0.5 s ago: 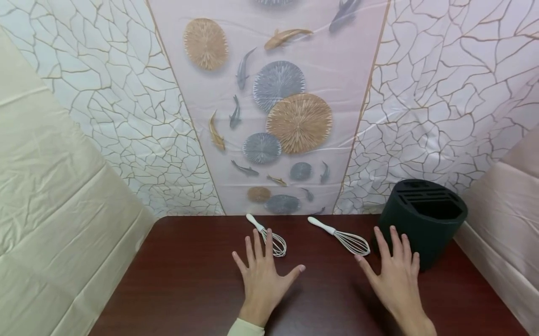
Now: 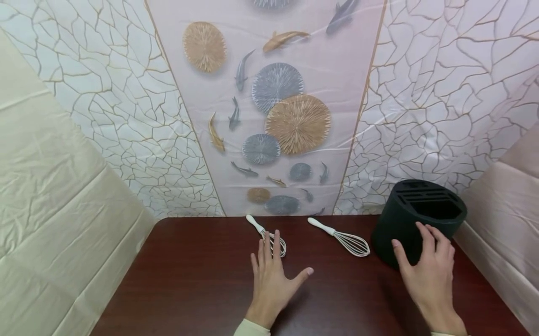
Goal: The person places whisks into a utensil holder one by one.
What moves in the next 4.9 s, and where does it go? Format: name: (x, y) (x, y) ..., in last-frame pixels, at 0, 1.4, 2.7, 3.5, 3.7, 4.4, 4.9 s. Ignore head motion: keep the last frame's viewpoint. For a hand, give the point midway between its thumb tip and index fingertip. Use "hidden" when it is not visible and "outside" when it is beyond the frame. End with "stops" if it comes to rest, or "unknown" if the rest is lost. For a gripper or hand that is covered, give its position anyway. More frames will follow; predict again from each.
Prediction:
dark green utensil holder: (419, 224) (419, 224) (414, 231) (417, 238) (417, 240) (419, 253) (420, 265)
left hand: (300, 247) (338, 256) (390, 226) (398, 219) (397, 220) (396, 230) (395, 241)
right hand: (409, 231) (445, 201) (442, 210) (448, 220) (447, 221) (449, 234) (451, 245)

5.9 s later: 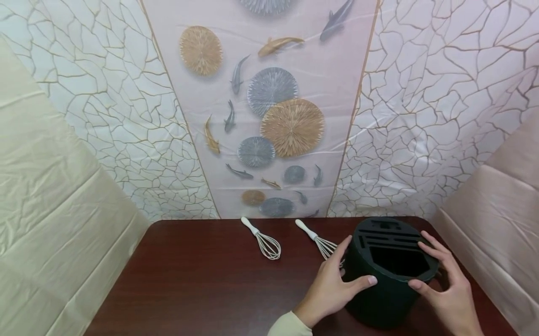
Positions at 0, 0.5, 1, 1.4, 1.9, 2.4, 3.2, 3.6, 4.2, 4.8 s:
dark green utensil holder: (388, 271) (374, 270) (357, 269) (349, 269) (347, 269) (359, 259) (355, 274) (330, 273) (303, 265) (300, 263)
left hand: (365, 251) (352, 251) (336, 251) (328, 250) (326, 251) (336, 243) (331, 255) (309, 256) (281, 250) (270, 234)
right hand: (416, 254) (401, 253) (384, 252) (375, 251) (373, 253) (384, 249) (381, 260) (355, 257) (323, 247) (321, 245)

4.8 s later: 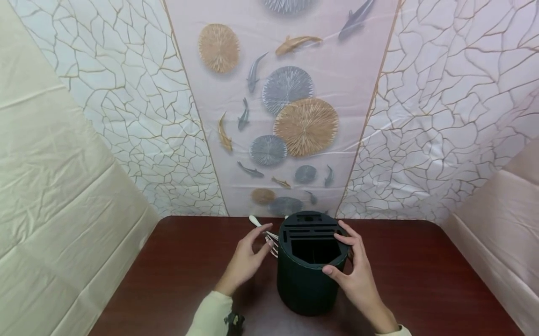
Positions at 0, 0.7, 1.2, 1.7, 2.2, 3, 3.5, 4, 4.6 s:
dark green utensil holder: (311, 263) (311, 264) (311, 264) (311, 264) (311, 264) (311, 264) (311, 264) (311, 264) (299, 262)
white whisk: (268, 235) (262, 234) (238, 244) (237, 259) (238, 259) (229, 255) (235, 255) stops
left hand: (279, 233) (285, 245) (268, 237) (246, 230) (241, 232) (233, 256) (248, 246) (297, 239) (289, 239)
right hand: (332, 246) (333, 245) (333, 246) (332, 246) (333, 246) (332, 245) (333, 244) (336, 242) (321, 241)

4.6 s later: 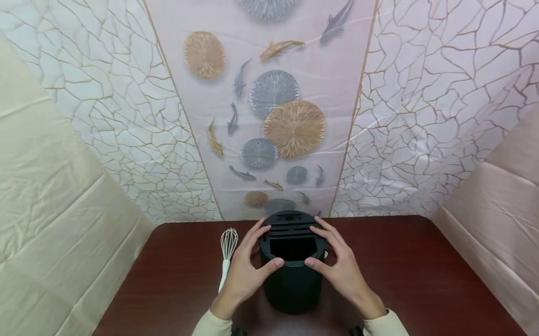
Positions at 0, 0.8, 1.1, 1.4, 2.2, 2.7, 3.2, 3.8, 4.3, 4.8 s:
dark green utensil holder: (293, 261) (283, 243) stops
white whisk: (227, 260) (227, 260) (227, 260) (227, 260) (227, 260) (227, 260) (222, 256) (220, 254) (216, 250) (213, 247)
left hand: (282, 239) (271, 218) (272, 216) (272, 217) (225, 246) (227, 250) (229, 251) (230, 252) (222, 246) (225, 246)
right hand: (313, 240) (300, 219) stops

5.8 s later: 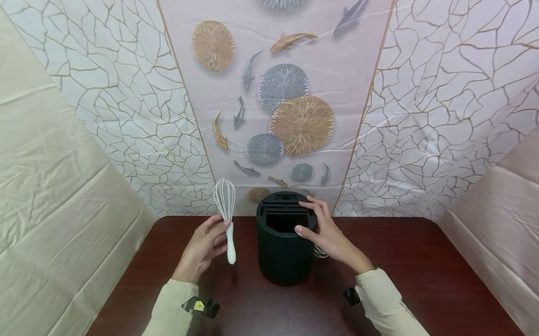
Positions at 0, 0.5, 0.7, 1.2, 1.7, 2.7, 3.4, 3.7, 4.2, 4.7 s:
white whisk: (228, 221) (233, 213) (234, 206) (241, 195) (252, 183) (268, 201) (272, 212) stops
left hand: (235, 219) (238, 208) (240, 203) (247, 193) (259, 184) (274, 198) (280, 200) (284, 202) (280, 198) (285, 204)

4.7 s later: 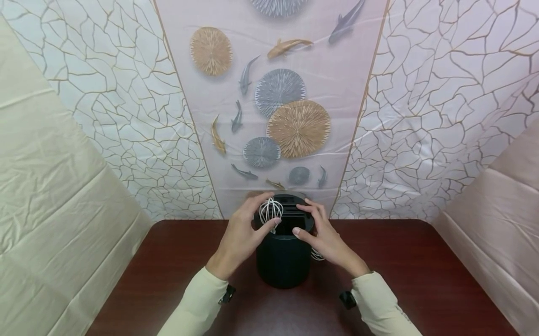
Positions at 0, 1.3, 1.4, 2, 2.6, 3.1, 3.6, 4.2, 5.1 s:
white whisk: (316, 254) (316, 254) (316, 254) (316, 254) (316, 254) (315, 247) (317, 248) (340, 245) (361, 264)
left hand: (282, 206) (279, 216) (280, 217) (278, 216) stops
right hand: (300, 215) (300, 215) (301, 215) (313, 211) (334, 233) (326, 242) (335, 247) (373, 240) (388, 241)

